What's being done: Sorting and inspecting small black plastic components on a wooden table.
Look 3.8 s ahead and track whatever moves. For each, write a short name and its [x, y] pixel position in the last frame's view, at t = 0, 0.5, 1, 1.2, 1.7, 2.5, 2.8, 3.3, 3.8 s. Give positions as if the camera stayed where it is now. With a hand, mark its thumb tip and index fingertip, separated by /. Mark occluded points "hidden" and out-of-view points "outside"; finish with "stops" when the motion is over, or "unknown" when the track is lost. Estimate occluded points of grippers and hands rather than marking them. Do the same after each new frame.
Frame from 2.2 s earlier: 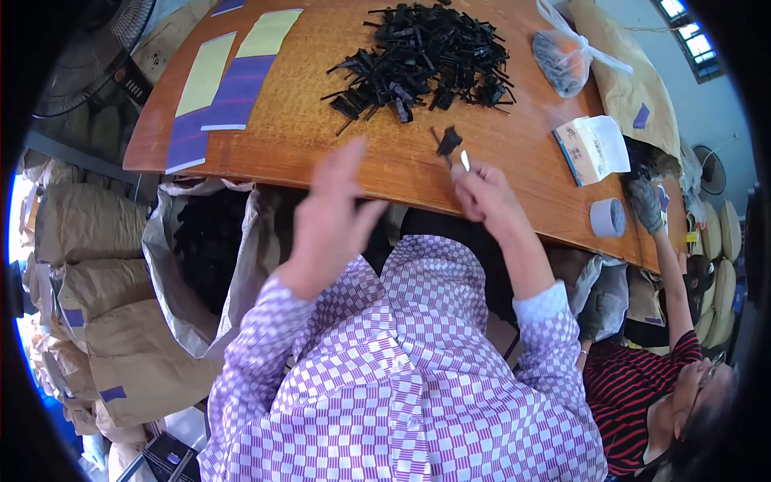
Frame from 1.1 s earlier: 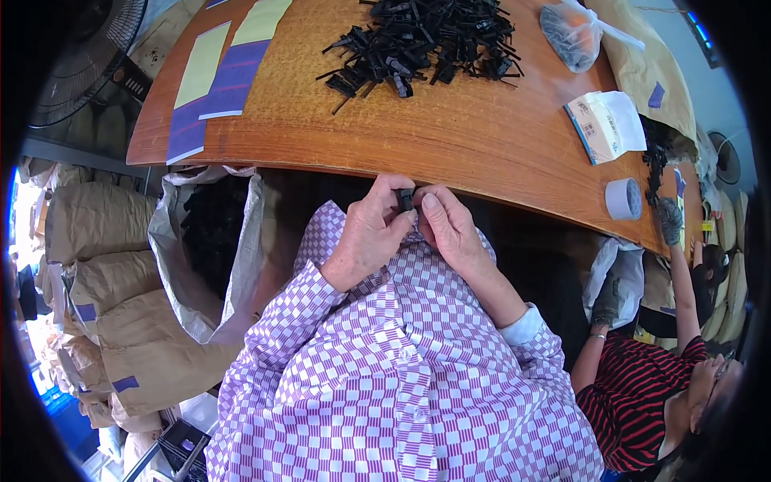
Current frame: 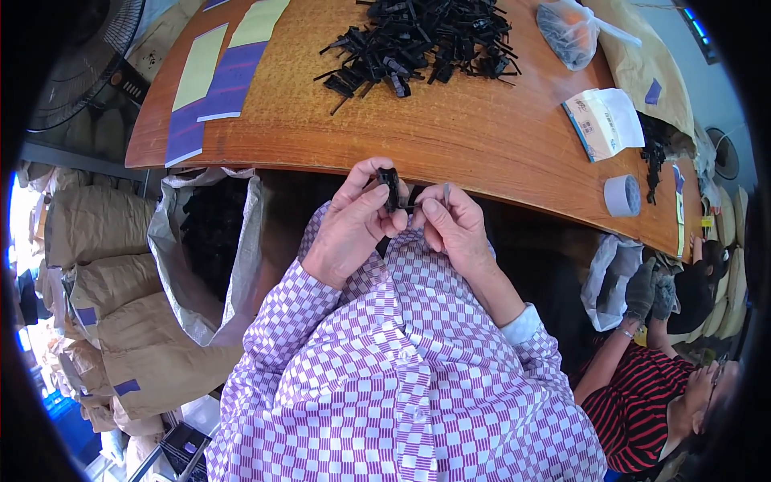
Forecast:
small metal trimming blade: [446, 192] [436, 188] [420, 197] [414, 195] [403, 196] [472, 91] [457, 168] [440, 186] [418, 192]
black plastic component: [388, 189] [414, 213] [410, 198] [408, 194] [397, 198] hidden hidden hidden hidden
black plastic component: [441, 71] [441, 71] [441, 71] [441, 71] [441, 71] [427, 90] [417, 179] [414, 197] [410, 195]
left hand: [382, 187]/[391, 165] [415, 211]/[429, 189] [405, 214]/[414, 177] [406, 209]/[413, 172] [401, 208]/[402, 174] [397, 173]/[400, 165] [433, 201]/[422, 153] [424, 213]/[421, 177] [412, 209]/[410, 182]
right hand: [428, 199]/[417, 199] [425, 203]/[409, 199] [429, 198]/[406, 198] [420, 196]/[402, 192] [411, 194]/[401, 187] [458, 94]/[440, 100] [442, 177]/[430, 185] [441, 187]/[430, 192] [422, 198]/[418, 201]

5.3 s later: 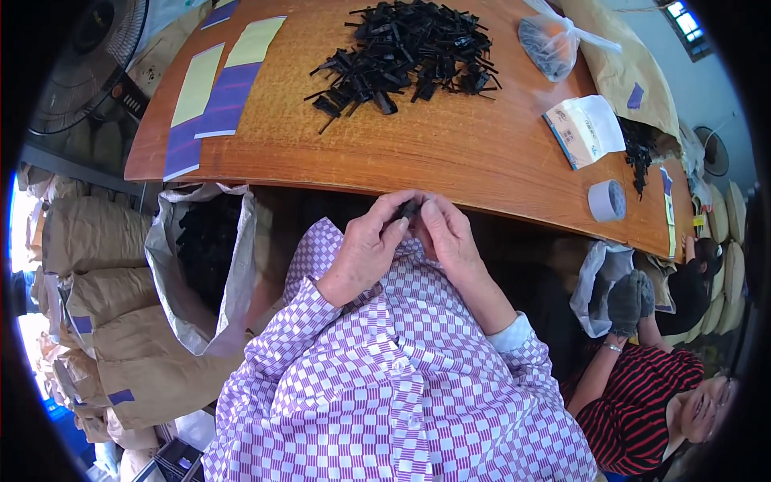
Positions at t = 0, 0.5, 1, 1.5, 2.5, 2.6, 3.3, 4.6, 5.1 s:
small metal trimming blade: hidden [393, 202] hidden hidden hidden hidden [410, 205] [395, 213] [388, 215]
black plastic component: [407, 210] [388, 200] [209, 199] hidden hidden hidden hidden hidden hidden
black plastic component: [384, 102] [384, 102] [381, 101] [413, 137] [387, 210] [387, 211] [370, 201] [388, 212] [381, 218]
left hand: [403, 223]/[413, 192] [386, 213]/[391, 183] [222, 204]/[213, 176] [348, 165]/[364, 157] [399, 224]/[395, 196] [397, 225]/[393, 199] [378, 209]/[377, 188] [390, 225]/[398, 189] [387, 225]/[392, 192]
right hand: [422, 207]/[409, 202] [396, 204]/[383, 199] [379, 131]/[391, 118] [425, 148]/[423, 128] [403, 218]/[402, 218] [402, 219]/[401, 218] [405, 214]/[400, 206] [402, 213]/[385, 203] [393, 215]/[384, 209]

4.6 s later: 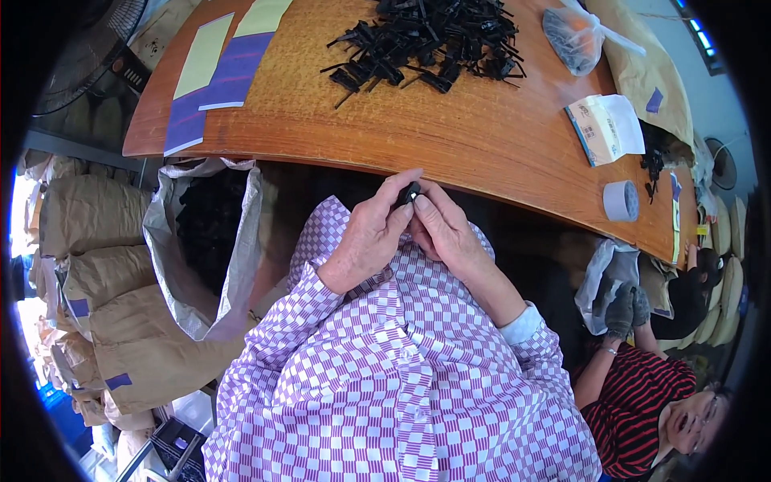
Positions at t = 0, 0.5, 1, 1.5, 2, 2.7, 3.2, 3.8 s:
small metal trimming blade: [413, 196] [404, 198] hidden hidden hidden hidden [412, 214] hidden
black plastic component: [407, 195] [399, 201] [393, 205] [391, 237] hidden hidden hidden hidden
black plastic component: [435, 82] [435, 82] [442, 84] [428, 209] [414, 201] [405, 212] [402, 213] [425, 185]
left hand: [406, 209]/[417, 171] [403, 209]/[410, 175] [396, 197]/[406, 190] [410, 192]/[437, 193] [423, 217]/[424, 187] [411, 225]/[417, 193] [412, 224]/[410, 201] [426, 192]/[429, 174]
right hand: [422, 197]/[402, 185] [410, 199]/[400, 192] [448, 100]/[455, 85] [447, 213]/[435, 192] [449, 206]/[442, 200] [421, 215]/[417, 214] [419, 217]/[415, 216] [446, 202]/[443, 188]

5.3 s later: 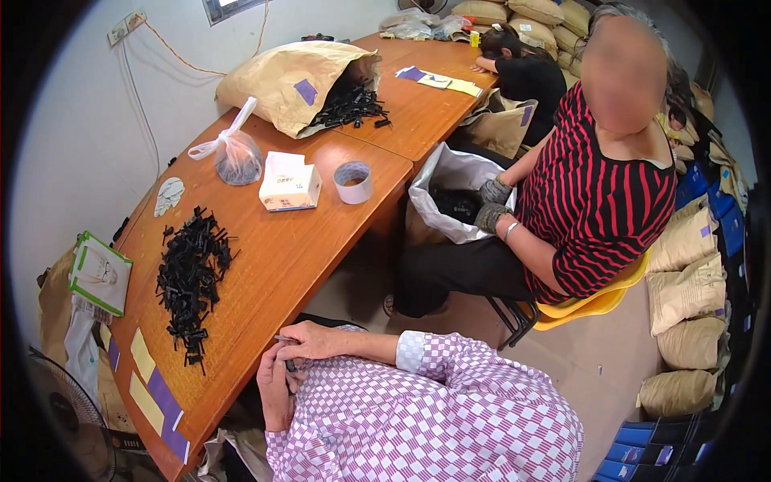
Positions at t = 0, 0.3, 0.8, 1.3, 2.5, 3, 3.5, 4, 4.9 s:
small metal trimming blade: hidden hidden [270, 361] [268, 364] hidden hidden [266, 380] [264, 365] hidden
black plastic component: [290, 364] [277, 378] [265, 360] [266, 364] hidden hidden hidden hidden hidden
black plastic component: hidden hidden hidden hidden [236, 370] [258, 375] [266, 383] [245, 386] [270, 383]
left hand: [283, 358]/[283, 343] [286, 368]/[279, 351] [272, 368]/[256, 352] [273, 370]/[257, 355] [219, 390]/[224, 373] [260, 382]/[258, 367] [278, 383]/[264, 376] [254, 386]/[243, 376] [278, 388]/[264, 367]
right hand: [279, 355]/[282, 351] [278, 363]/[278, 356] [269, 356]/[266, 362] [267, 362]/[266, 367] [242, 361]/[227, 357] [264, 368]/[251, 363] [268, 380]/[271, 379] [265, 369]/[266, 371] [269, 376]/[267, 375]

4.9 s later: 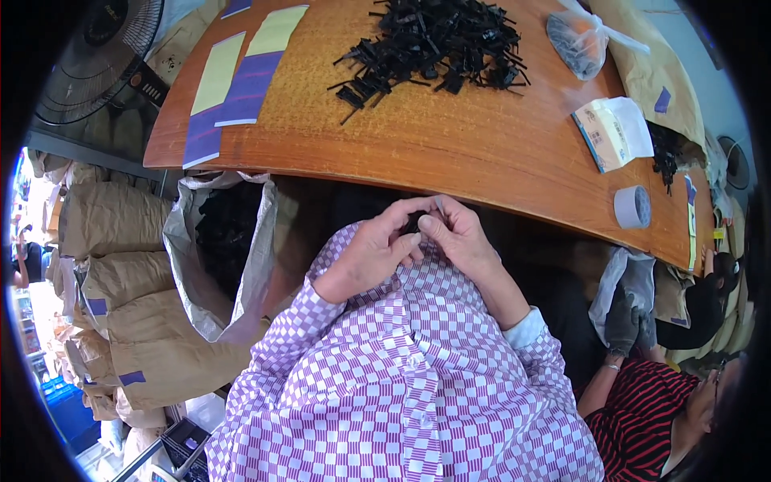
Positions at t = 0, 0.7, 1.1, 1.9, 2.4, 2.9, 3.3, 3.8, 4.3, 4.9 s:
small metal trimming blade: hidden [402, 195] hidden hidden [571, 157] [571, 156] [569, 155] [511, 126] [436, 99] [496, 59]
black plastic component: [414, 222] [401, 194] [431, 209] [476, 233] [509, 260] [507, 248] [509, 249] [498, 248] hidden hidden
left hand: [419, 238]/[432, 204] [400, 205]/[411, 179] [482, 240]/[498, 232] [477, 227]/[487, 227] [515, 257]/[519, 258] [510, 253]/[515, 247] [512, 250]/[517, 247] [508, 246]/[513, 246] [454, 226]/[455, 234] [430, 187]/[432, 163]
right hand: [422, 216]/[417, 209] [411, 198]/[403, 185] [565, 168]/[563, 165] [580, 168]/[579, 176] [567, 161]/[570, 174] [568, 162]/[570, 173] [567, 162]/[571, 174] [564, 162]/[565, 170] [448, 104]/[448, 88] [479, 61]/[476, 62]

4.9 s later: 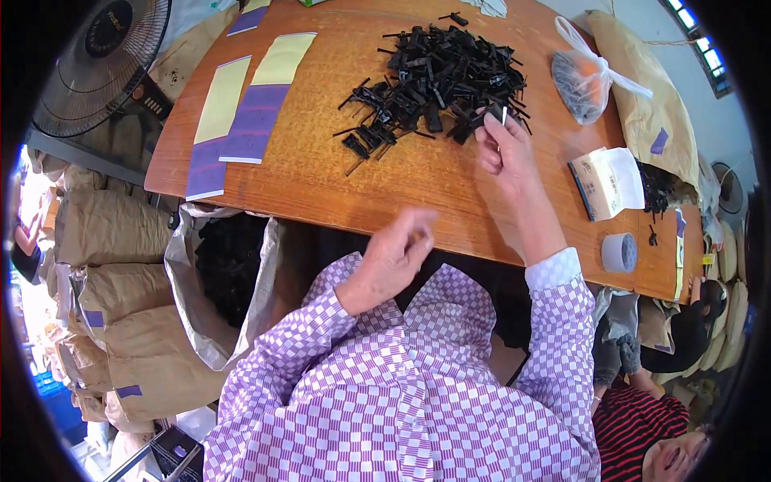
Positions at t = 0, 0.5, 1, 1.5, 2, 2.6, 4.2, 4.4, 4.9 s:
small metal trimming blade: [504, 116] [447, 209] [433, 249] [431, 252] [410, 268] hidden [410, 258] stops
black plastic component: [492, 114] [427, 212] [420, 265] [407, 264] [402, 266] [406, 262] [405, 255] [405, 257] [412, 255]
left hand: [430, 243]/[433, 220] [428, 248]/[442, 206] [413, 281]/[424, 247] [411, 281]/[413, 249] [404, 279]/[407, 252] [410, 269]/[409, 247] [403, 269]/[411, 240] [405, 270]/[413, 241] [410, 267]/[418, 239]
right hand: [486, 117]/[483, 116] [441, 213]/[437, 234] [427, 259]/[425, 278] [433, 258]/[420, 268] [414, 273]/[409, 274] [422, 267]/[412, 263] [414, 260]/[400, 257] [415, 261]/[401, 258] [418, 259]/[404, 252]

